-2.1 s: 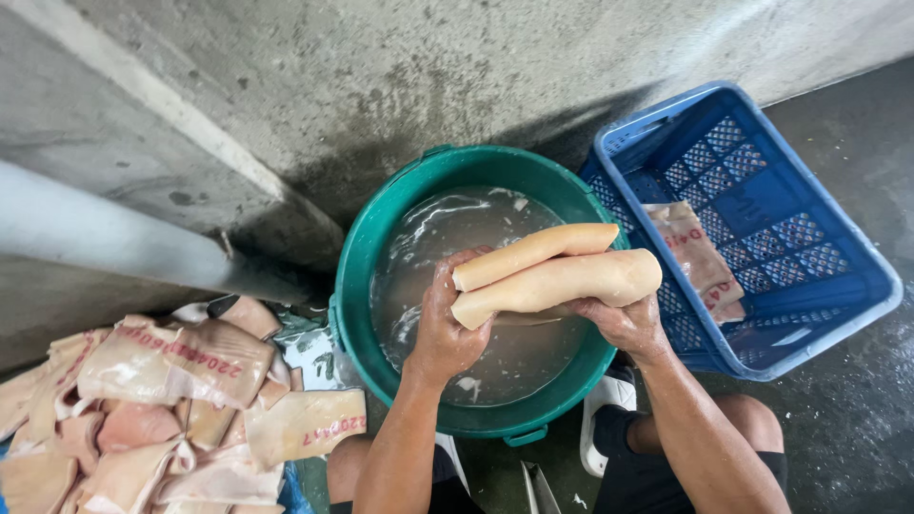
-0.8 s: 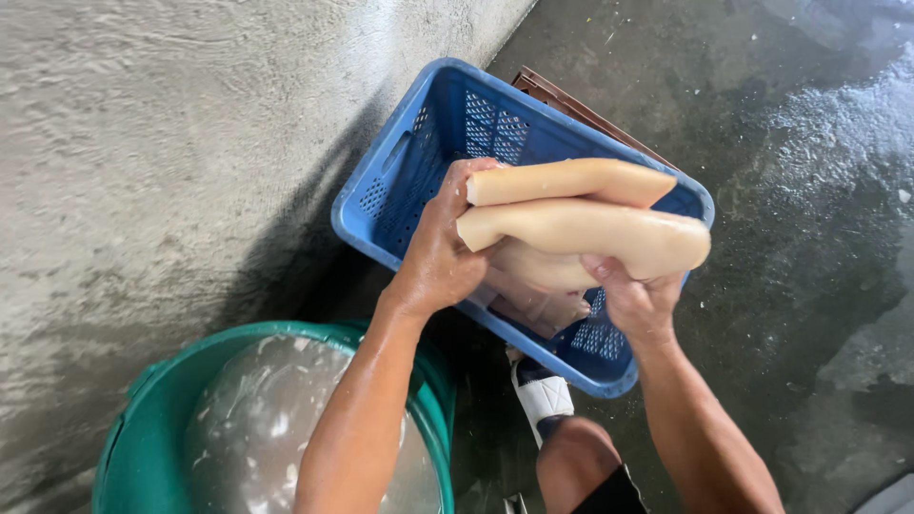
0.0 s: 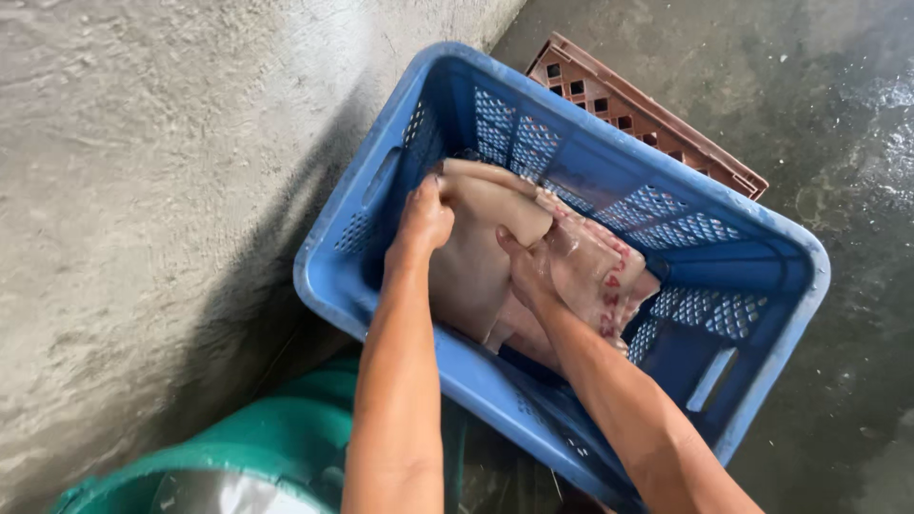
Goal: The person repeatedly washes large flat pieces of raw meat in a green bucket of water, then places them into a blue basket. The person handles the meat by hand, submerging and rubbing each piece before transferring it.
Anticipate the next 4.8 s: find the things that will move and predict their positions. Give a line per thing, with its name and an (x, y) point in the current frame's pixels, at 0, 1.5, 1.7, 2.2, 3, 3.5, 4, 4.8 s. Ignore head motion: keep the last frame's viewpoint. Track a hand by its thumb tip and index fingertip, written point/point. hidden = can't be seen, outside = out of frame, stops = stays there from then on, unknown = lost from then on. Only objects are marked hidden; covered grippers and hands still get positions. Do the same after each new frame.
left hand: (441, 198)/(443, 176) (476, 355)/(431, 279) outside/(292, 508) outside outside outside outside outside
right hand: (499, 228)/(496, 219) (482, 329)/(502, 260) outside/(379, 428) outside (373, 474)/(371, 417) (357, 505)/(358, 460) outside outside

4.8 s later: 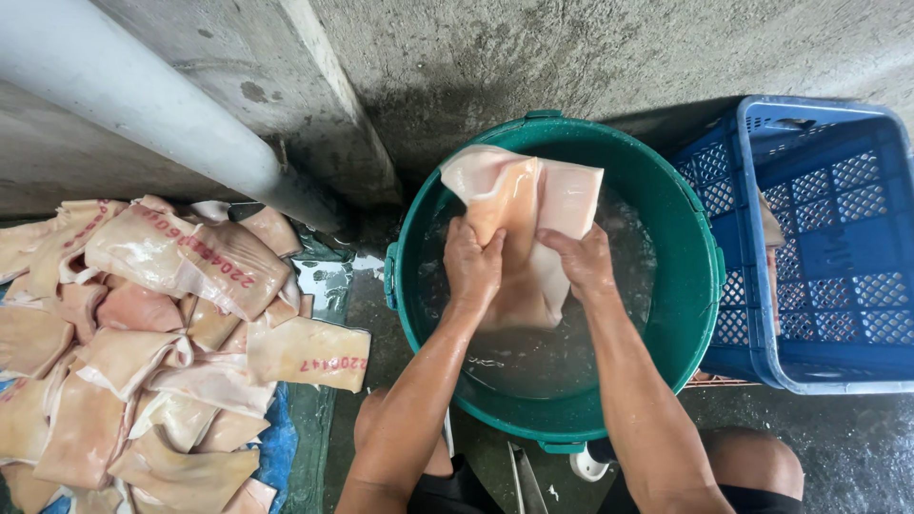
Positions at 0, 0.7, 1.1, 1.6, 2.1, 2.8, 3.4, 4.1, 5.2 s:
large pork skin sheet: (517, 228) (509, 271) (522, 274) (549, 252) (534, 261) (550, 249) (515, 254) (549, 269) (549, 197)
left hand: (503, 230)/(486, 221) (500, 233)/(489, 208) (528, 239)/(532, 246) (522, 232)/(503, 218) (501, 226)/(473, 229) (543, 280)/(537, 246) (508, 254)/(502, 236) (525, 286)/(544, 250) (554, 262)/(542, 250)
right hand: (539, 235)/(545, 214) (530, 252)/(541, 234) (523, 296)/(510, 252) (580, 255)/(567, 235) (590, 325)/(566, 241) (586, 257)/(577, 211) (554, 249)/(560, 227) (562, 259)/(553, 257) (581, 206)/(571, 191)

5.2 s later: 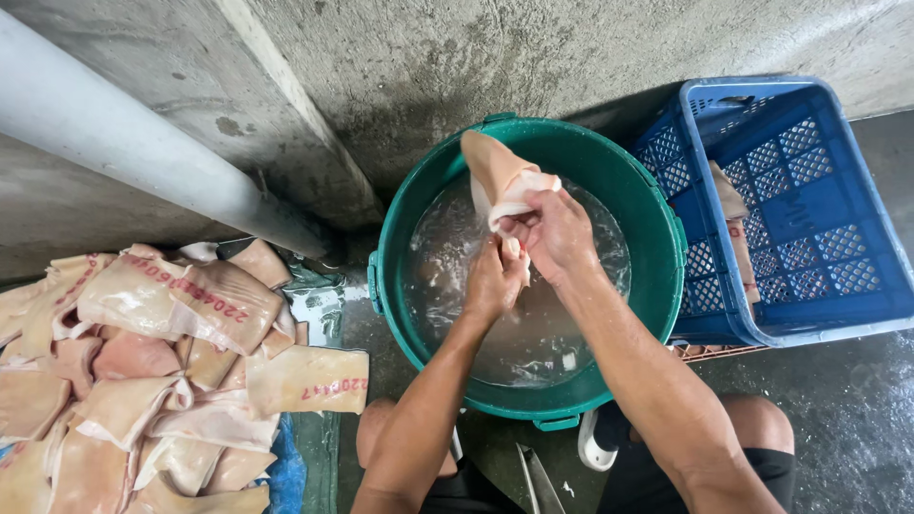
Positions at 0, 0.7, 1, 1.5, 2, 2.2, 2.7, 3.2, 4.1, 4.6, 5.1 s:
large pork skin sheet: (507, 193) (495, 278) (498, 257) (514, 253) (530, 259) (518, 251) (511, 234) (487, 235) (470, 234) (553, 300) (553, 300)
pale pork skin piece with red line: hidden hidden hidden hidden hidden hidden hidden hidden (570, 266) (521, 209) (491, 232)
left hand: (522, 253)/(510, 243) (475, 237)/(480, 224) (484, 241)/(491, 237) (428, 239)/(442, 234) (547, 299)/(516, 266) (508, 258)/(455, 256) (493, 258)/(498, 253) (478, 255)/(497, 252) (537, 244)/(524, 216) (507, 202)/(499, 208) (470, 226)/(480, 228)
right hand: (535, 196)/(525, 184) (488, 306)/(517, 240) (518, 306)/(513, 267) (606, 244)/(590, 228) (575, 262)/(563, 252) (573, 245)/(560, 232) (501, 238)/(503, 226) (483, 263)/(479, 237) (551, 230)/(541, 228) (590, 183)/(595, 178) (524, 214)/(538, 198)

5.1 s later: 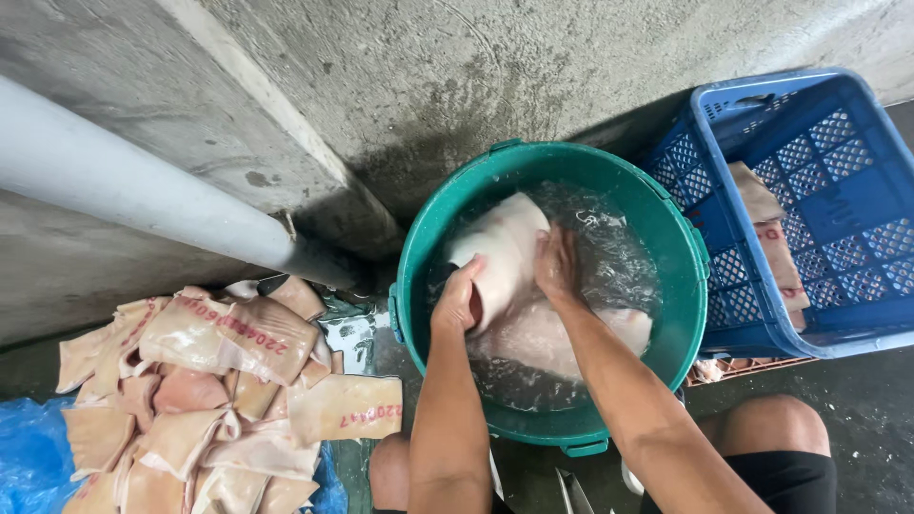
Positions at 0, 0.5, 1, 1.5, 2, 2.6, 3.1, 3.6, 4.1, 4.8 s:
pale pork skin piece with red line: (500, 254) (491, 251) (498, 244) (514, 264) (510, 272) (507, 261) (515, 269) (496, 238) (504, 260) (505, 254)
left hand: (477, 250)/(489, 251) (466, 245)/(484, 245) (476, 257)/(483, 257) (427, 247)/(486, 245) (470, 254)/(500, 250) (478, 254)/(501, 257) (448, 260)/(482, 244) (471, 256)/(480, 249) (486, 260)/(482, 271) (479, 259)/(474, 255)
right hand: (532, 233)/(547, 216) (517, 232)/(523, 214) (530, 205)/(537, 195) (557, 187)/(571, 169) (503, 260)/(501, 238) (492, 292)/(486, 264) (542, 227)/(552, 213) (485, 297)/(480, 258) (513, 269)/(513, 261) (546, 268)/(546, 271)

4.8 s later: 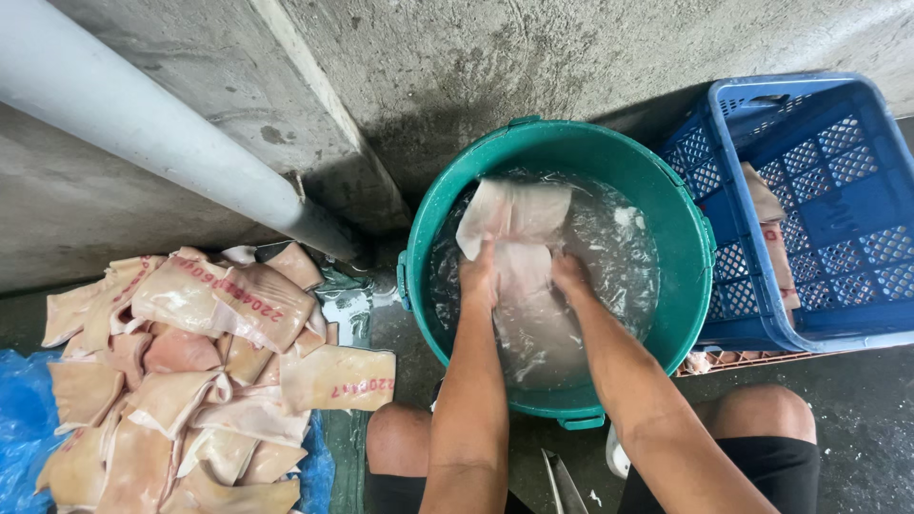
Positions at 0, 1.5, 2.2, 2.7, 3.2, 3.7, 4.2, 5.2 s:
large pork skin sheet: hidden (507, 258) (504, 231) (543, 227) (531, 189) (537, 155) (480, 253) (408, 274)
left hand: (489, 237)/(483, 235) (491, 234)/(498, 247) (539, 278)/(535, 258) (490, 243)/(513, 280) (487, 241)/(531, 256) (486, 226)/(508, 209) (430, 243)/(423, 224) (341, 310)/(348, 311)
right hand: (552, 253)/(552, 257) (523, 248)/(524, 232) (501, 257)/(509, 236) (546, 199)/(520, 187) (536, 128)/(515, 110) (592, 68)/(581, 48) (555, 199)/(542, 192) (427, 227)/(434, 213)

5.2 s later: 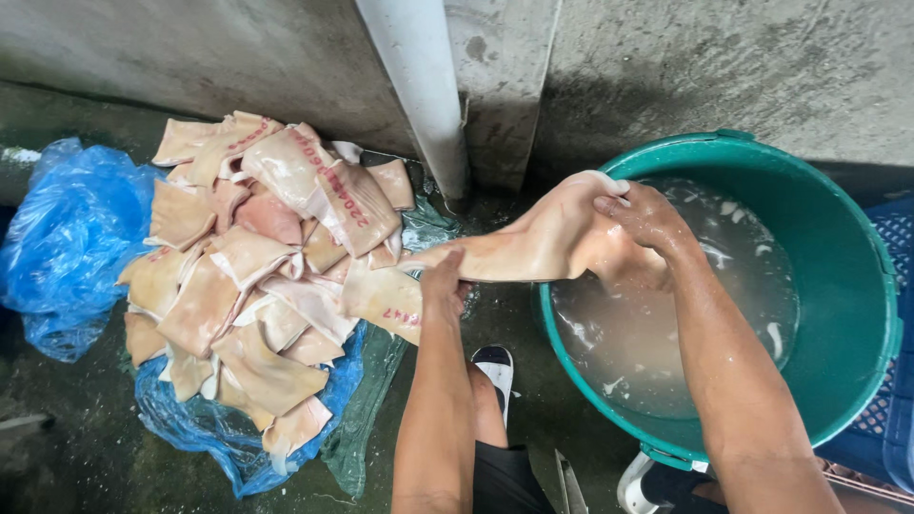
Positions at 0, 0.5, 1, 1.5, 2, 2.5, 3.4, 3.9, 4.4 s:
large pork skin sheet: (550, 240) (558, 232) (576, 245) (576, 245) (576, 245) (582, 241) (596, 259) (540, 308) (527, 292)
pale pork skin piece with red line: hidden hidden hidden hidden (675, 321) (704, 297) (669, 301) (732, 306) (732, 303)
left hand: (458, 248)/(459, 251) (515, 233)/(521, 235) (552, 234)/(535, 204) (701, 327)/(706, 300) (701, 297)/(709, 263) (576, 245)/(546, 222) (624, 306)/(607, 301) (640, 302)/(629, 287) (626, 315)/(612, 285)
right hand: (594, 202)/(600, 192) (579, 224)/(586, 213) (703, 278)/(734, 257) (683, 334)/(688, 330) (699, 308)/(695, 312) (732, 283)/(722, 278) (686, 295)/(682, 290) (759, 300)/(761, 292) (765, 295)/(764, 285)

